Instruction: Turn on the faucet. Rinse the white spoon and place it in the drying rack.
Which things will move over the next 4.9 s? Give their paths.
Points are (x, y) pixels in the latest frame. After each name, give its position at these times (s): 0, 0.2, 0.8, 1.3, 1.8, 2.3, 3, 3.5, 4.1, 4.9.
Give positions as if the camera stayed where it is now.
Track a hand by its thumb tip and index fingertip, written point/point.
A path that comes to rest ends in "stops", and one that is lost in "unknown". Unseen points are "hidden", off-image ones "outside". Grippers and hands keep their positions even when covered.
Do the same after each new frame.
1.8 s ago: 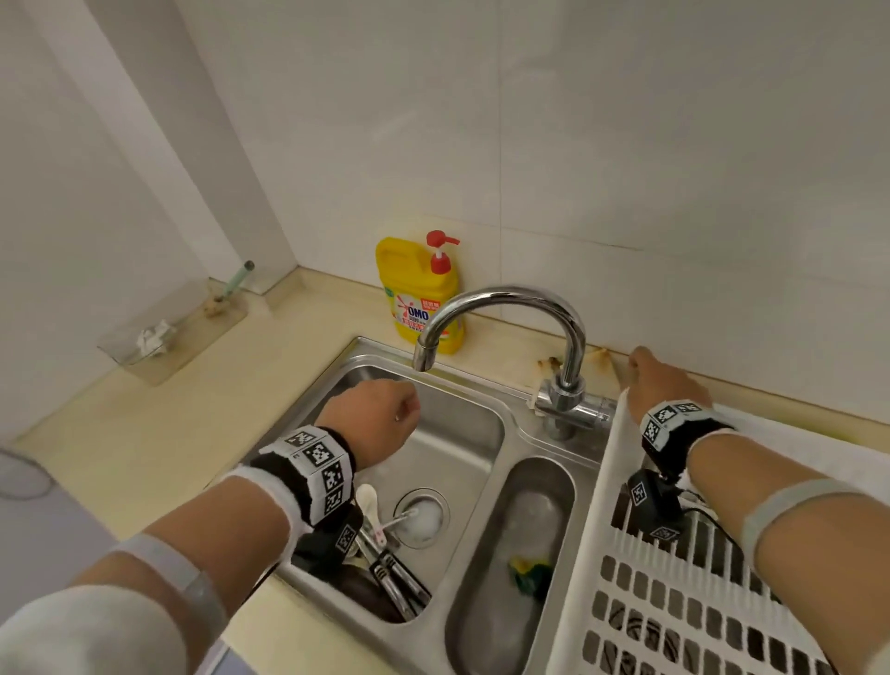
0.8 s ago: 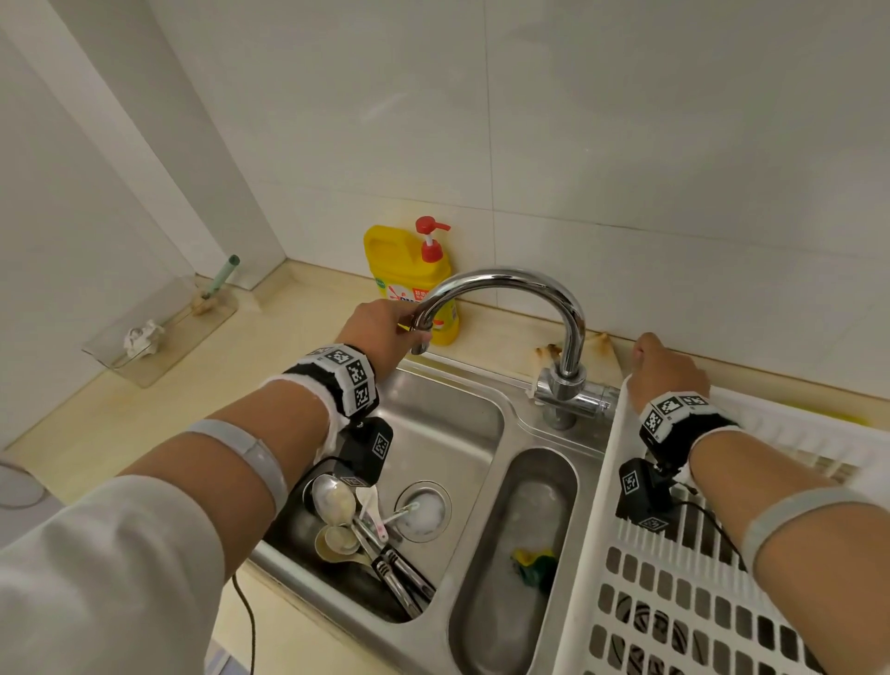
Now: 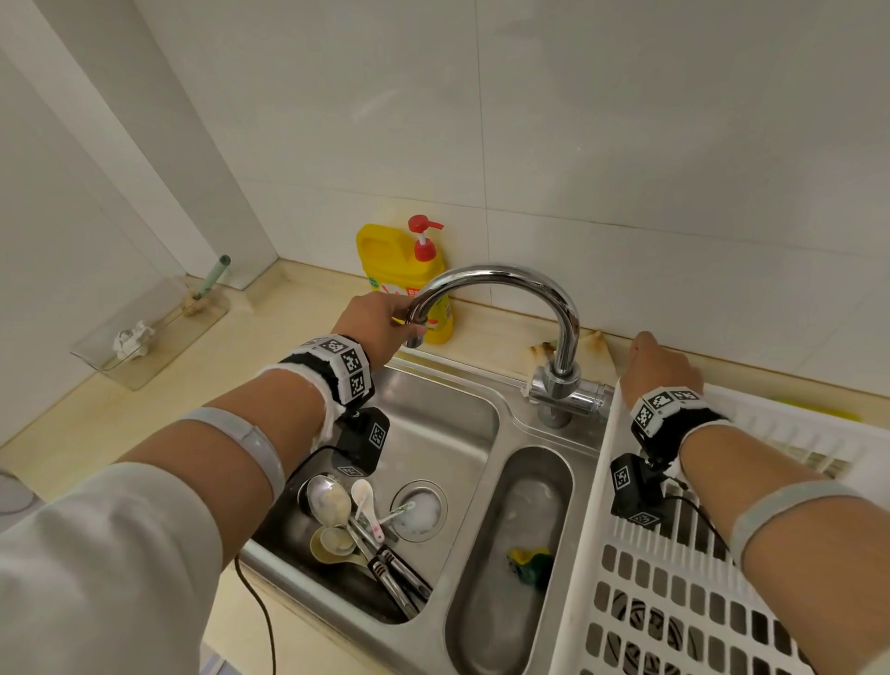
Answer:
left hand: (422, 328)/(427, 321) (420, 325)/(427, 320) (421, 325)/(427, 318) (421, 326)/(427, 320) (421, 327)/(426, 319) (408, 339)/(412, 319) (317, 431)/(325, 432) (340, 445)/(350, 445) (335, 436)/(342, 437) (330, 440)/(335, 446)
right hand: (638, 366)/(635, 357) (637, 368)/(636, 358) (636, 367)/(641, 357) (638, 370)/(641, 359) (639, 372)/(638, 360) (633, 359)/(643, 341) (372, 470)/(373, 472) (363, 522)/(377, 519) (383, 495)/(387, 494) (369, 485)/(369, 491)

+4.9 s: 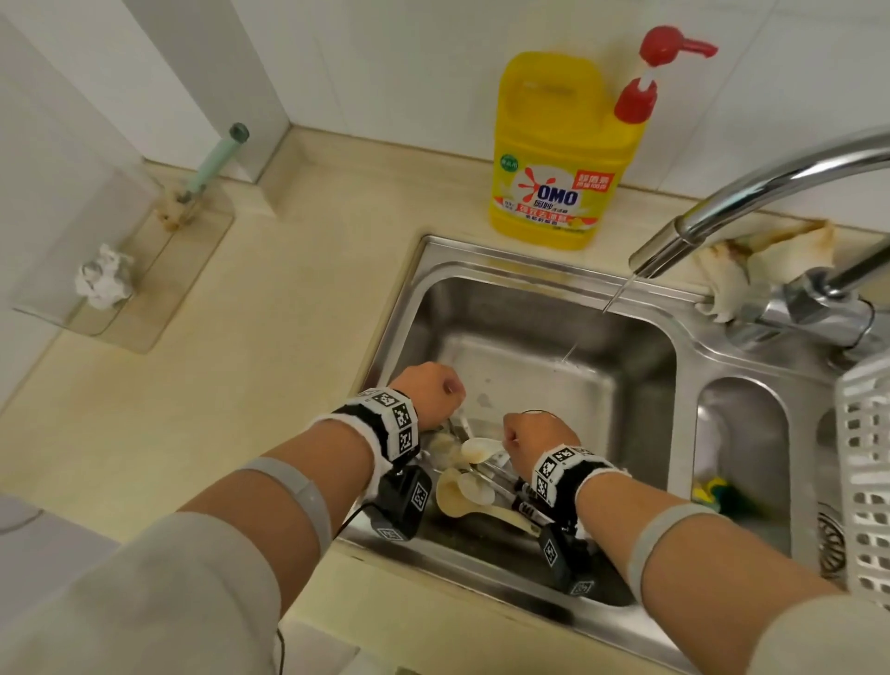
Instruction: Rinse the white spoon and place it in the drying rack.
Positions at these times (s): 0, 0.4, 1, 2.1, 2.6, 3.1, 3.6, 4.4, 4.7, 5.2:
white ceramic spoon: (487, 450) (528, 400) (612, 319) (609, 319) (606, 322) (572, 318) (541, 310) (567, 304) (585, 313) (617, 316)
left hand: (460, 393)/(462, 397) (481, 385)/(490, 373) (586, 334)/(587, 312) (584, 329)/(592, 312) (580, 334)/(589, 321) (546, 319)/(559, 314) (523, 301)/(528, 302) (568, 306)/(566, 306) (582, 312)/(579, 309) (597, 295)/(605, 295)
right hand: (509, 436)/(511, 443) (565, 400)/(563, 410) (662, 313)/(654, 319) (654, 313)/(642, 317) (650, 317)/(637, 320) (618, 321)/(617, 323) (583, 306)/(584, 314) (612, 305)/(601, 304) (614, 315)/(614, 313) (670, 321)/(651, 317)

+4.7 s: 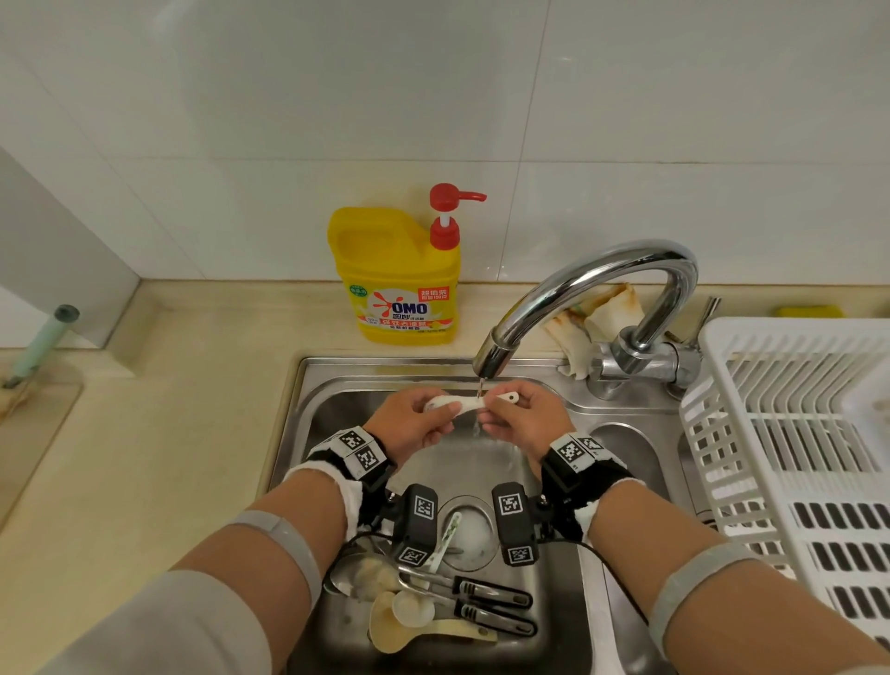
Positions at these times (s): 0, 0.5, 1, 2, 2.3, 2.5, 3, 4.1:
white ceramic spoon: (464, 402) (492, 399) (495, 400) (440, 398) (445, 403) (460, 401) (489, 411) (766, 373)
left hand: (458, 406)/(457, 400) (467, 387)/(475, 385) (482, 386)/(484, 385) (415, 387)/(419, 382) (423, 407)/(429, 392) (442, 404)/(444, 400) (462, 416)/(476, 407) (608, 441)/(614, 443)
right hand: (487, 401)/(486, 399) (535, 394)/(518, 394) (534, 400)/(523, 395) (480, 393)/(466, 394) (483, 401)/(471, 393) (499, 395)/(490, 393) (523, 415)/(516, 416) (763, 406)/(783, 412)

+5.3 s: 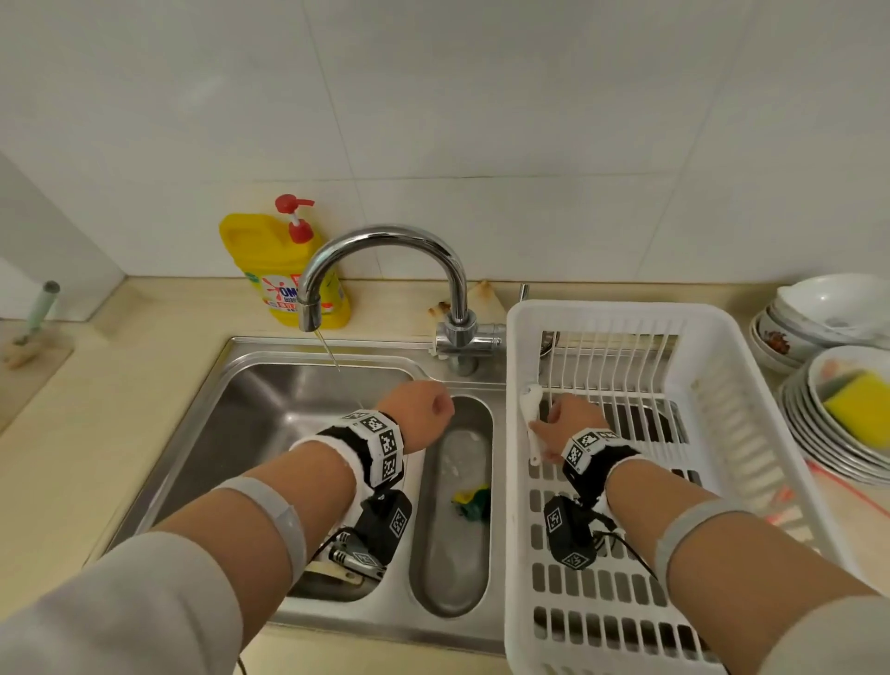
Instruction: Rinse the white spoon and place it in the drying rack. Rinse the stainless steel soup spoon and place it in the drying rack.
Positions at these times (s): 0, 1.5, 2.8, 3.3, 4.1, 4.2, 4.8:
stainless steel soup spoon with black handle: (320, 529) (320, 529) (320, 529) (322, 529) (307, 497) (304, 488) (330, 412)
left hand: (446, 406)/(447, 413) (449, 408)/(447, 413) (265, 481)/(281, 473) (286, 507)/(309, 499) (254, 476)/(277, 462) (247, 466)/(272, 458) (273, 406)/(273, 385)
right hand: (529, 422)/(549, 424) (537, 414)/(561, 405) (340, 508)/(333, 495) (337, 509)/(334, 508) (330, 503)/(324, 503) (329, 499)/(319, 494) (359, 405)/(361, 411)

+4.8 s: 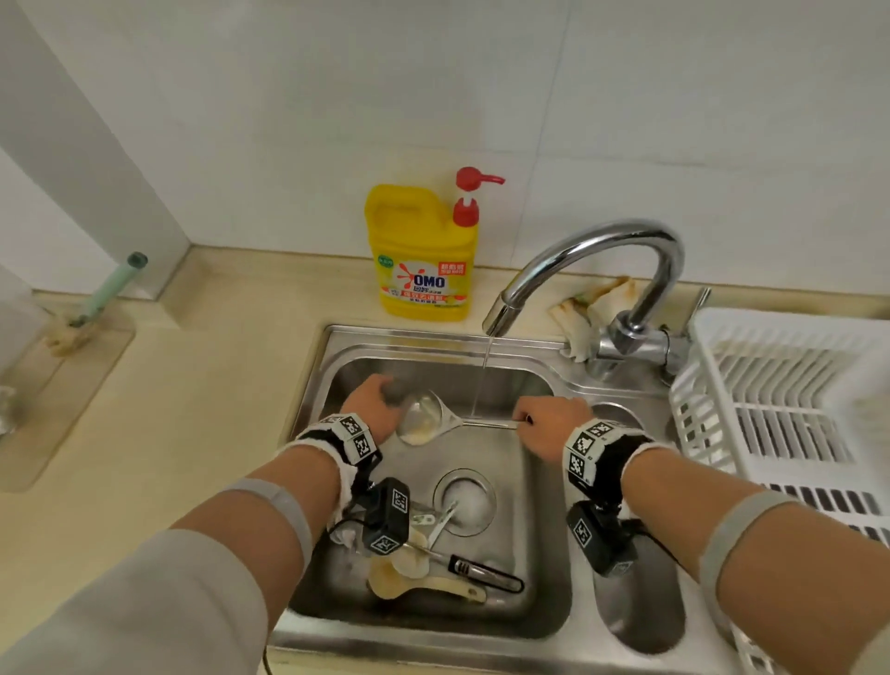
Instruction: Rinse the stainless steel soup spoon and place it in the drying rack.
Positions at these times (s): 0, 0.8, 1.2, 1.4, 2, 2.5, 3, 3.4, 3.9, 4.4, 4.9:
stainless steel soup spoon with black handle: (483, 423) (531, 380) (535, 376) (538, 380) (543, 381) (536, 378) (556, 387) (547, 392) (508, 384) (510, 390) (526, 397)
left hand: (406, 412)/(395, 386) (454, 378)/(448, 380) (488, 381)/(477, 377) (477, 356)/(473, 372) (480, 369)/(468, 393) (479, 378)/(469, 385) (501, 407)/(488, 387) (485, 396)/(480, 398) (441, 384)/(443, 377) (467, 396)/(466, 377) (481, 393)/(481, 387)
right hand: (522, 418)/(516, 421) (558, 381)/(562, 385) (557, 383)/(561, 386) (563, 377)/(560, 381) (563, 372)/(567, 380) (560, 372)/(562, 379) (566, 377)/(589, 390) (556, 380)/(576, 389) (523, 377)/(529, 388) (479, 384)/(486, 385) (490, 376)/(498, 384)

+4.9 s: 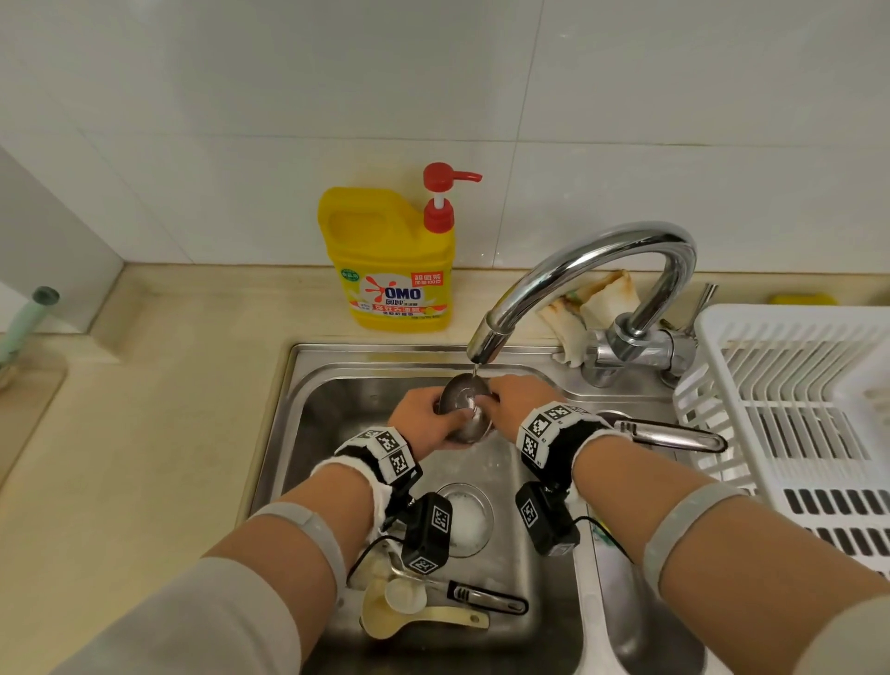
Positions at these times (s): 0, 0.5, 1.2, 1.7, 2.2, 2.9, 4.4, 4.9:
stainless steel soup spoon with black handle: (520, 415) (528, 423) (450, 407) (412, 388) (448, 392) (487, 386) (530, 400) (525, 404)
left hand: (470, 414)/(469, 405) (466, 434)/(475, 424) (373, 379)/(381, 397) (316, 371)/(334, 391) (366, 382)/(377, 391) (418, 390)/(413, 383) (443, 370)/(466, 369) (494, 377)/(482, 360)
right hand: (479, 393)/(488, 399) (487, 402)/(500, 410) (468, 412)/(469, 415) (451, 382)/(447, 390) (446, 386)/(461, 397) (522, 383)/(526, 407) (530, 399)/(553, 426) (519, 404)/(540, 428)

